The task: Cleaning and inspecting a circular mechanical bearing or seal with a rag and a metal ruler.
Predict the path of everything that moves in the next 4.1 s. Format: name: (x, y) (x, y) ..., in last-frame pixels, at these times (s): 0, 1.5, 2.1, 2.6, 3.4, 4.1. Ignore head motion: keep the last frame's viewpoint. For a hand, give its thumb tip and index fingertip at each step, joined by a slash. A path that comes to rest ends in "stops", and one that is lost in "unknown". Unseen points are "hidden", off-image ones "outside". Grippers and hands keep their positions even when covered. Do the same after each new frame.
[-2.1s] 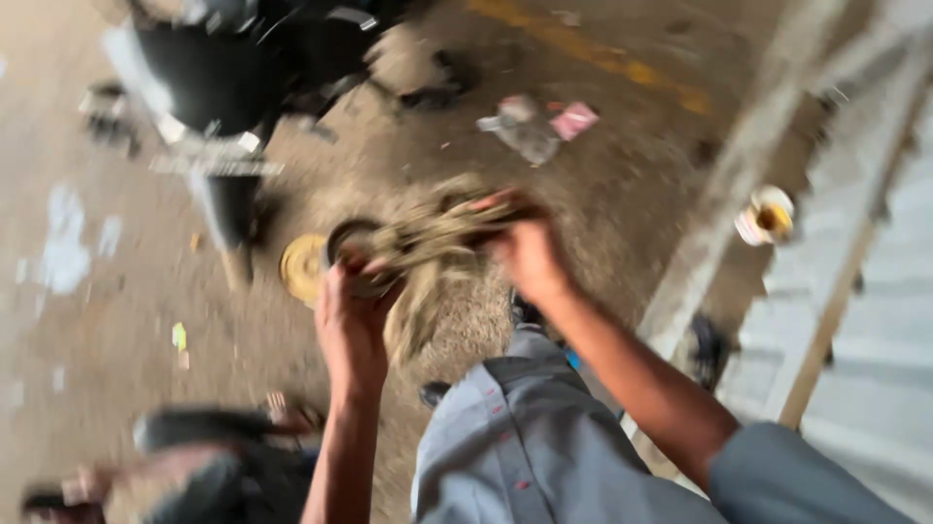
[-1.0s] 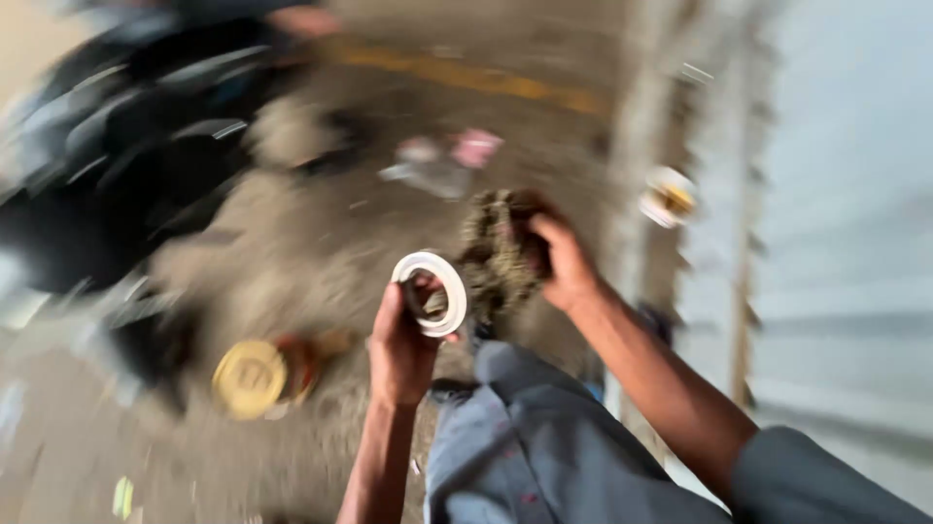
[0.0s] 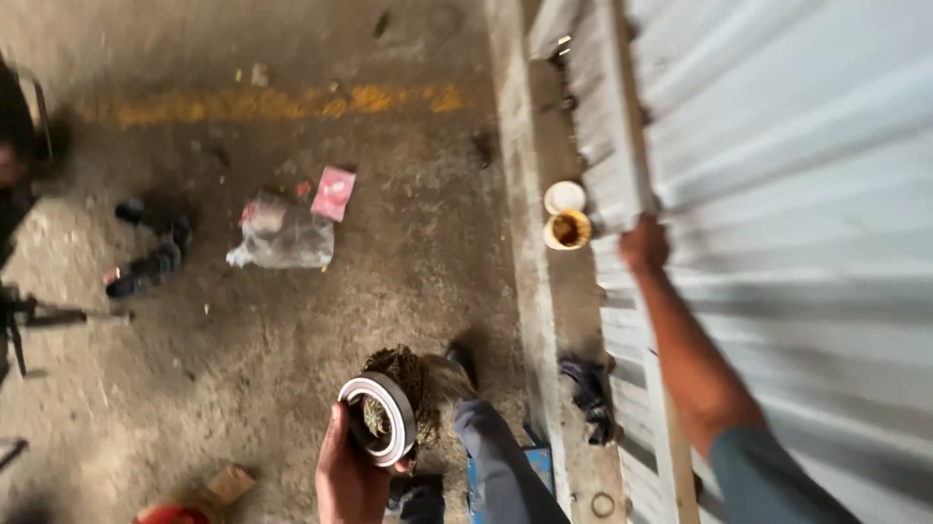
round steel bearing: (376, 419) outside outside outside outside outside
dirty brown rag: (408, 381) outside outside stops
left hand: (335, 407)/(371, 390) outside outside outside outside outside
right hand: (623, 235)/(636, 222) outside outside outside outside outside

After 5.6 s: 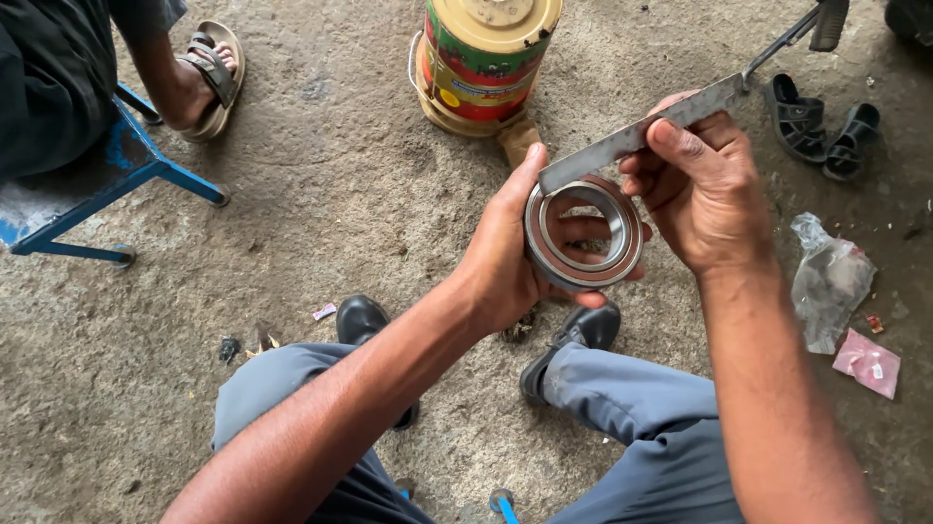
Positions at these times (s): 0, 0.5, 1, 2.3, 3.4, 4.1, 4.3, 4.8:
round steel bearing: (583, 233) (571, 223) (564, 209) (577, 231) (592, 249) (555, 208) stops
flat metal ruler-like blade: (643, 132) (643, 141) (675, 164) (716, 152) (724, 142) (732, 174) (724, 175) (706, 173)
left hand: (532, 142)/(623, 190) (516, 147)/(599, 183) (506, 143)/(580, 171) (525, 143)/(622, 181) (551, 157)/(635, 203) (498, 158)/(576, 159) stops
right hand: (664, 125)/(658, 120) (656, 142)/(658, 149) (607, 167)/(605, 159) (647, 150)/(651, 140) (684, 158)/(669, 155) (664, 151)/(671, 139) (655, 152)/(661, 140) (640, 152)/(645, 140)

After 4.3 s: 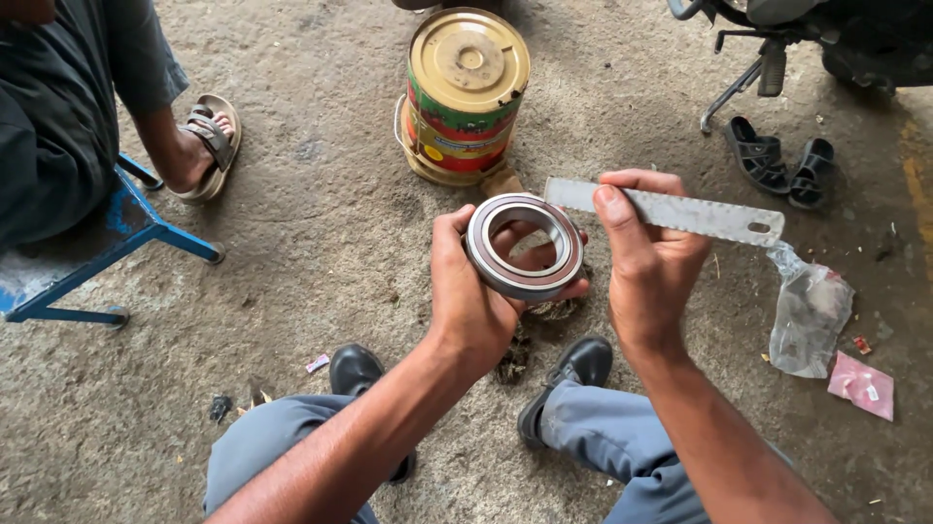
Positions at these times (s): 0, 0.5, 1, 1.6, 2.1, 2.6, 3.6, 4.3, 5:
round steel bearing: (525, 247) (528, 249) (535, 256) (554, 271) (507, 229) (501, 231) (516, 249) (518, 251) (531, 266)
flat metal ruler-like blade: (665, 211) (650, 210) (630, 196) (625, 197) (665, 186) (657, 187) (648, 166) (626, 174) (629, 167)
left hand: (467, 206)/(534, 200) (470, 209)/(538, 204) (481, 213)/(547, 215) (507, 214)/(573, 229) (452, 199)/(511, 170) (445, 205)/(494, 175) (473, 207)/(516, 199) (479, 207)/(521, 197) (500, 217)/(542, 214)
right hand: (605, 194)/(609, 184) (592, 195)/(595, 184) (584, 195)/(588, 181) (591, 202)/(585, 195) (634, 176)/(625, 178) (614, 181)/(605, 178) (592, 174)/(585, 168) (581, 182)/(567, 181) (586, 179)/(570, 177)

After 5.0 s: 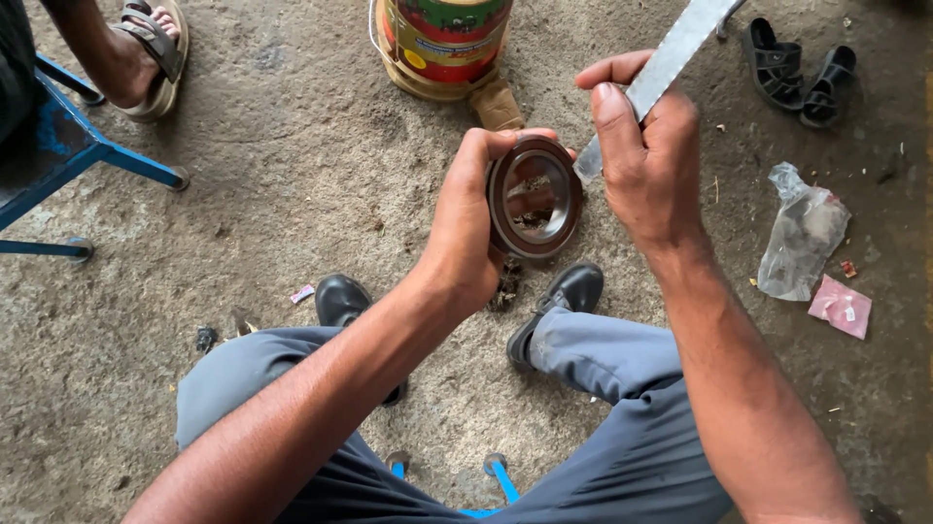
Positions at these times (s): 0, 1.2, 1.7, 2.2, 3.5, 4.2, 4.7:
round steel bearing: (535, 196) (504, 30) (500, 63) (500, 63) (491, 95) (420, 71) (471, 70)
flat metal ruler-like blade: (659, 73) (690, 25) (673, 47) (725, 50) (674, 83) (532, 161) (657, 81)
left hand: (500, 137)/(549, 134) outside (449, 16)/(472, 2) (441, 39)/(475, 18) (412, 61)/(505, 40) (339, 65)/(418, 27) (384, 40)/(484, 8)
right hand: (605, 89)/(585, 88) outside (658, 12)/(626, 14) (699, 36)/(655, 42) (626, 68)/(617, 58) (506, 152)/(494, 141) (610, 78)/(600, 74)

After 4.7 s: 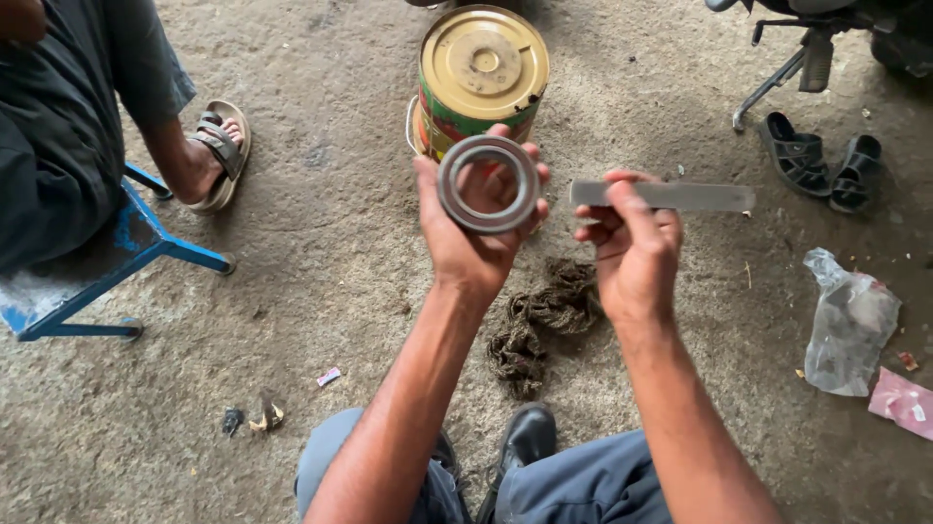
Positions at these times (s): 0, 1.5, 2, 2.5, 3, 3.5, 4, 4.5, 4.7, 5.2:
round steel bearing: (488, 183) (565, 239) (570, 248) (580, 265) (584, 270) (557, 232) (552, 231) stops
flat metal ruler-like blade: (662, 195) (676, 196) (668, 195) (652, 194) (662, 199) (669, 198) (635, 212) (633, 217) (627, 222) (622, 219)
left hand: (412, 162)/(500, 133) (531, 176)/(601, 204) (539, 183)/(607, 215) (559, 195)/(620, 237) (560, 197)/(621, 247) (514, 179)/(578, 195) (510, 179)/(561, 211) (509, 180)/(554, 224) (507, 179)/(556, 218) (504, 179)/(563, 213)
right hand: (617, 192)/(607, 187) (620, 189)/(618, 177) (615, 195)/(614, 181) (605, 203)/(599, 195) (614, 216)/(607, 206) (614, 196)/(615, 180) (575, 208)/(578, 194) (572, 210)/(575, 200) (569, 213)/(571, 204) (565, 221)/(563, 213)

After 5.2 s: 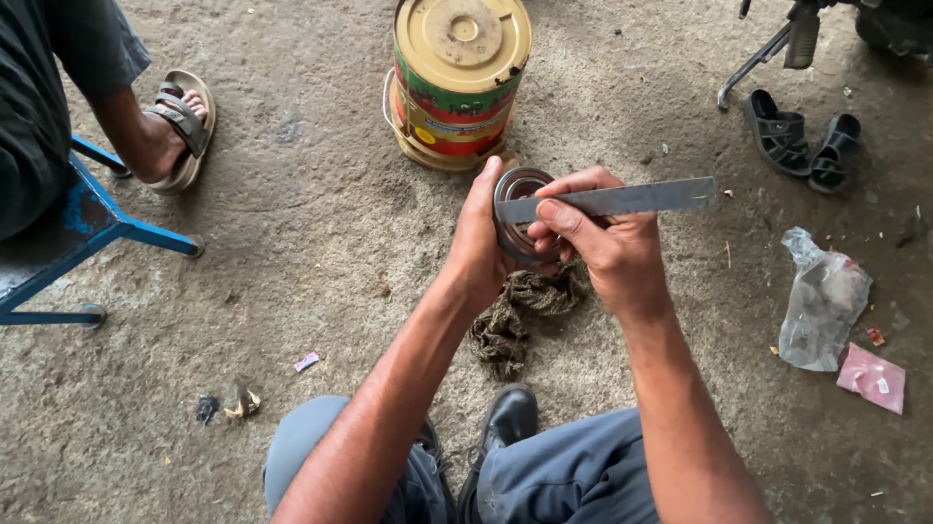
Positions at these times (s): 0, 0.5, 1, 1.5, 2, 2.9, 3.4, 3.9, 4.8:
round steel bearing: (529, 215) (528, 221) (535, 230) (454, 175) (421, 171) (519, 204) (524, 210) (524, 211) (496, 184)
flat metal ruler-like blade: (606, 201) (605, 209) (630, 215) (603, 207) (504, 293) (660, 201) (640, 203) (626, 211) (612, 244)
left hand: (484, 160)/(545, 196) (496, 163)/(551, 201) (504, 167)/(564, 206) (404, 164)/(473, 146) (368, 176)/(422, 140) (475, 138)/(548, 163) (486, 144)/(553, 178) (487, 147)/(543, 177) (442, 147)/(499, 138)
right hand: (548, 204)/(546, 196) (553, 223)/(546, 214) (588, 235)/(577, 232) (562, 203)/(549, 199) (464, 270)/(462, 250) (611, 179)/(611, 168) (590, 184)/(591, 173) (584, 186)/(581, 179) (571, 208)/(572, 215)

